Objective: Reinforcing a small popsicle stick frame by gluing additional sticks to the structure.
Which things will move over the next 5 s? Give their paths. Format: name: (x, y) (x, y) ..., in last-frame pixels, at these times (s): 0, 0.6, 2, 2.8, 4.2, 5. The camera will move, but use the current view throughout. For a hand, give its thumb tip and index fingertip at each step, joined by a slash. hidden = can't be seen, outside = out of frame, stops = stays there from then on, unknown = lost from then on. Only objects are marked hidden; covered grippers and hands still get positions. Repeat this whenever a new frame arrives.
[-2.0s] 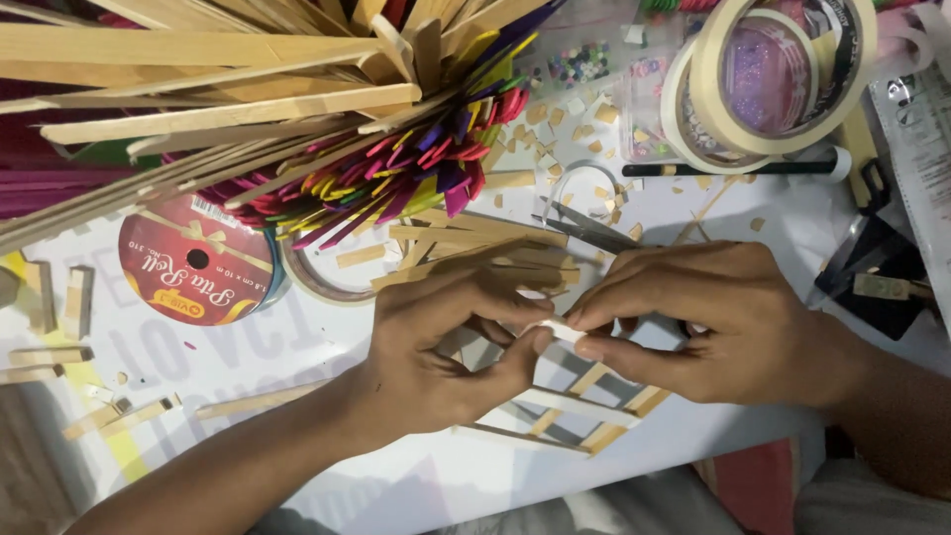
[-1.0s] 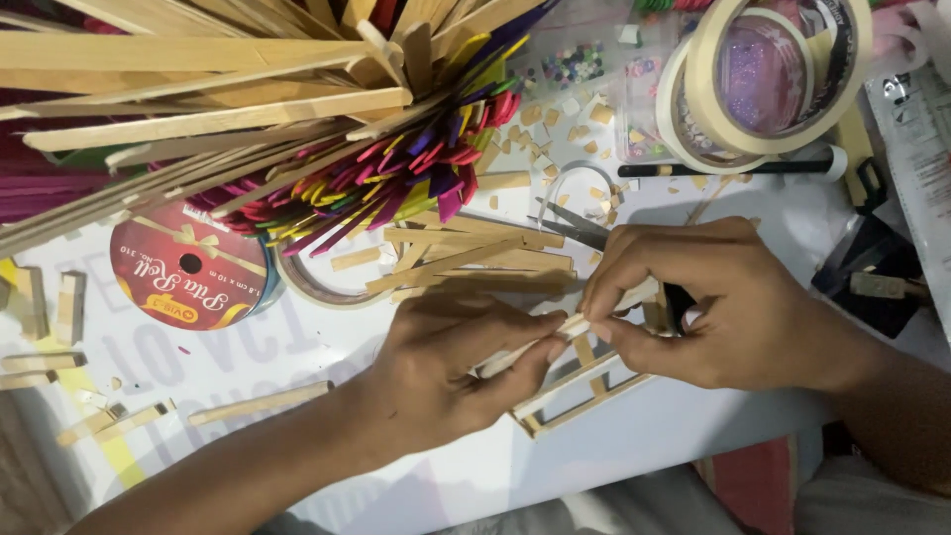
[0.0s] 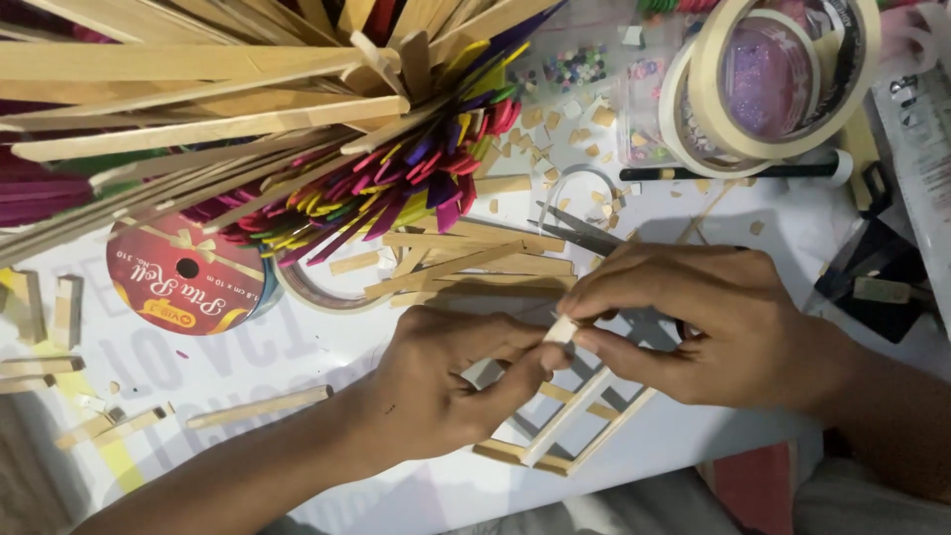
popsicle stick frame: (572, 398) (589, 370) (520, 448) (529, 440) (457, 419) (594, 235)
left hand: (554, 353)/(560, 350) (401, 331)/(541, 263) (555, 376)/(567, 360) (557, 369)/(570, 352) (537, 372)/(563, 388) (483, 367)/(528, 310)
right hand: (577, 343)/(570, 306) (697, 249)/(699, 228) (567, 389)/(584, 362) (575, 370)/(585, 353) (582, 348)/(573, 321) (635, 350)/(638, 346)

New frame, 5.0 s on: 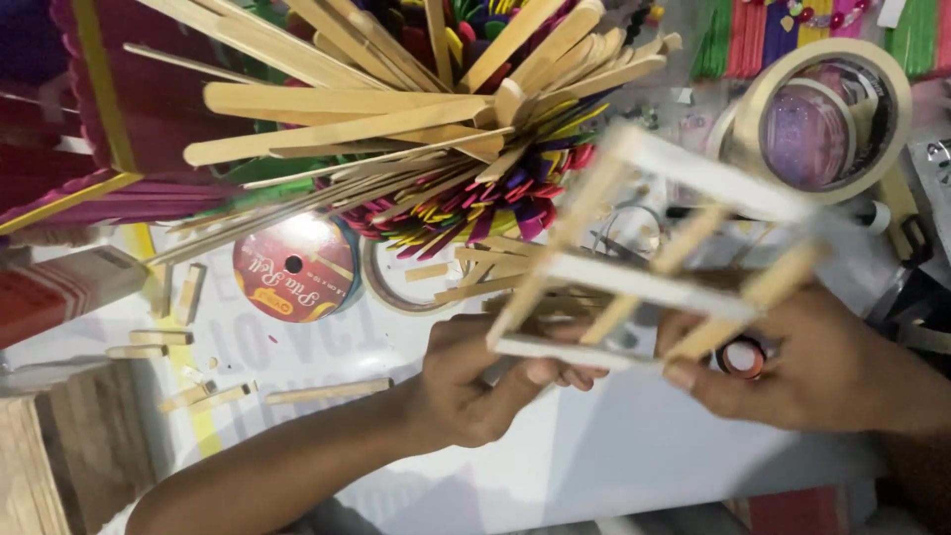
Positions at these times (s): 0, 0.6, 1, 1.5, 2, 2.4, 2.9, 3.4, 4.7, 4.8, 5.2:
popsicle stick frame: (642, 267) (625, 418) (618, 451) (637, 463) (642, 428) (607, 370) (607, 311) (645, 339) (501, 393) (518, 392) (649, 439)
yellow utility knife: (902, 208) (902, 208) (902, 208) (902, 208) outside (911, 313) (716, 319) (814, 281) (707, 343) (725, 327) (844, 343)
left hand: (542, 369)/(582, 325) (539, 415)/(538, 410) (572, 409)/(555, 426) (587, 409)/(559, 444) (559, 347)/(575, 379) (500, 311)/(536, 343) (519, 294)/(529, 312) (524, 417)/(589, 408) (596, 386)/(605, 388) (582, 386)/(604, 354) (565, 308)/(580, 302)
right hand: (674, 377)/(677, 375) (759, 311)/(748, 284) (849, 233)/(853, 245) outside outside (924, 367)/(884, 335) (746, 320)/(700, 274) (710, 290)/(734, 280) (624, 379)/(620, 338) (642, 378)/(634, 346) (737, 368)/(709, 344)

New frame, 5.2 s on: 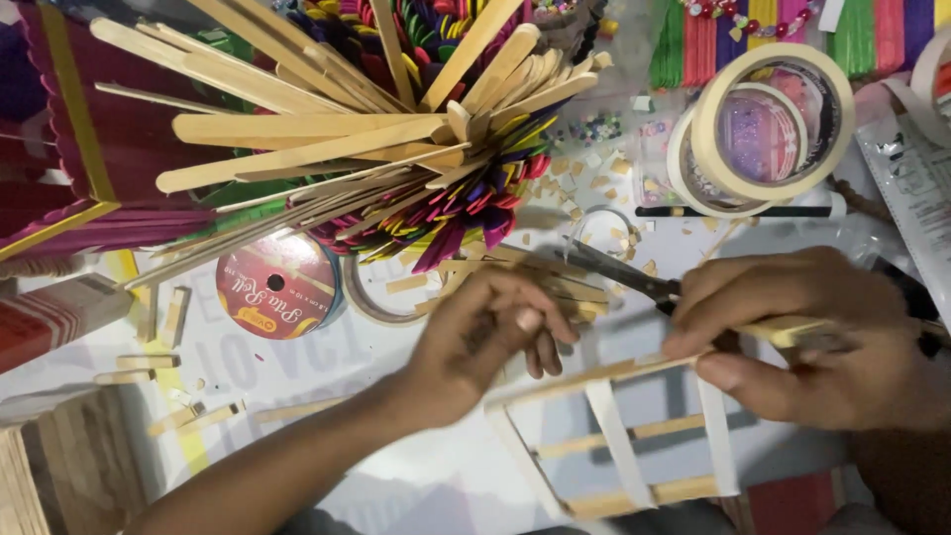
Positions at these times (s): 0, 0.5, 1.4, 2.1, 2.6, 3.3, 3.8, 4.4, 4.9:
popsicle stick frame: (618, 437) (523, 425) (429, 408) (429, 376) (423, 378) stops
yellow utility knife: (780, 333) (685, 299) (615, 401) (574, 384) (586, 379) (586, 382) (590, 379) (589, 373) (588, 365)
left hand: (536, 314)/(549, 307) (563, 402)/(570, 338) (530, 383)/(561, 368) (510, 355)/(536, 352) (516, 350)/(540, 353) (516, 349)/(543, 352) (519, 353)/(542, 356) (514, 346)/(535, 351) (517, 343)/(536, 346)
right hand: (697, 363)/(669, 341) (618, 346)/(631, 329) (631, 400)/(594, 366) (613, 390)/(567, 362) (621, 381)/(556, 366) (615, 383)/(552, 360) (617, 392)/(558, 366) (621, 371)/(551, 356) (618, 362)/(550, 347)

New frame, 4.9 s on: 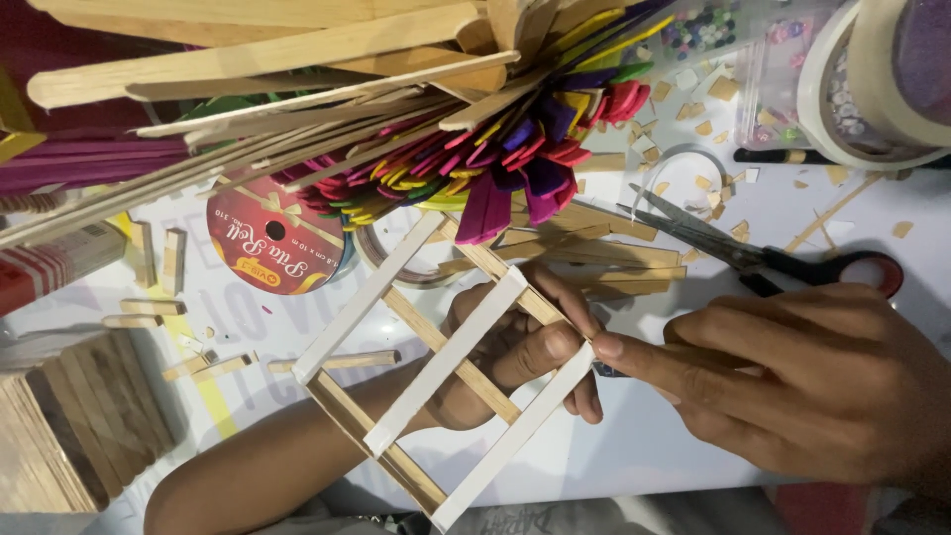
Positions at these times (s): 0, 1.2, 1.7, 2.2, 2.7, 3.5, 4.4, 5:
popsicle stick frame: (446, 364) (546, 412) (552, 423) (547, 440) (524, 433) (585, 389) (574, 397) (573, 407)
yellow utility knife: (654, 363) (700, 380) (690, 421) (750, 393) (756, 373) (765, 345) (787, 304) (735, 348)
left hand: (568, 335)/(590, 334) (560, 400)/(579, 343) (565, 363)/(580, 353) (504, 445)/(537, 324) (531, 327)/(510, 300) (542, 390)/(565, 288) (559, 346)/(583, 282) (577, 337)/(611, 307)
right hand: (693, 363)/(609, 339) (600, 376)/(629, 342) (651, 360)/(616, 371) (694, 420)/(691, 410) (861, 259)/(874, 232) (685, 374)/(691, 356) (788, 337)/(709, 222) (692, 400)/(693, 309)

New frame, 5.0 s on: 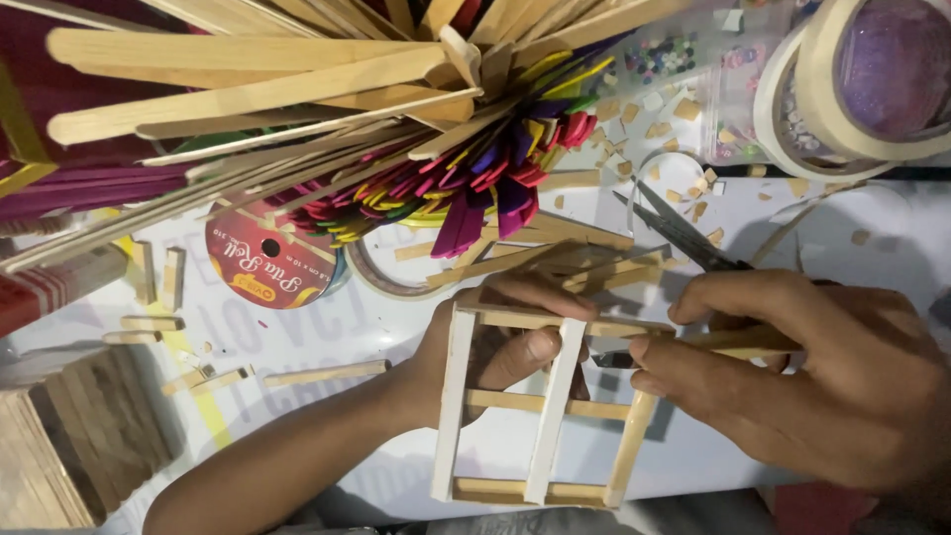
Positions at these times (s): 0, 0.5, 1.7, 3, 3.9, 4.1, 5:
popsicle stick frame: (553, 406) (547, 389) (537, 392) stops
right hand: (669, 398)/(665, 311) (664, 364)/(641, 330) (655, 359)/(651, 341) (659, 353)/(655, 339) (651, 353)/(657, 341) (654, 350)/(656, 339) (680, 343)/(640, 343)

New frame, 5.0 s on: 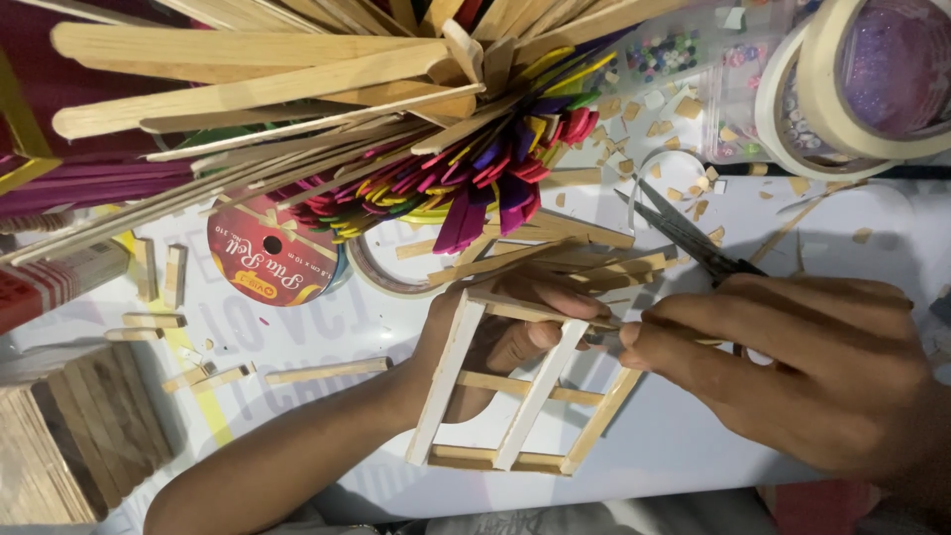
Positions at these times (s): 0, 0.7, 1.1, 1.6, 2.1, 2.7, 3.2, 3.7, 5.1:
popsicle stick frame: (532, 386) (527, 391) (528, 389) (528, 389) (531, 396) (535, 397) (545, 431) (604, 459) (527, 353)
yellow utility knife: (691, 342) (695, 340) (697, 341) (697, 342) (653, 349) (667, 358) (717, 450) (705, 435) hidden
left hand: (551, 328)/(589, 312) (555, 328)/(590, 314) (551, 327)/(593, 314) (553, 329)/(590, 315) (553, 338)/(590, 323) (555, 334)/(591, 320) (579, 390)/(592, 350) (572, 399)/(587, 380) (508, 306)/(501, 265)
right hand: (679, 343)/(638, 343) (661, 353)/(656, 337) (652, 351)/(655, 340) (658, 350)/(648, 339) (708, 389)/(642, 360) (747, 412)/(642, 364) (606, 373)/(625, 352) (608, 390)/(620, 381) (842, 335)/(833, 334)

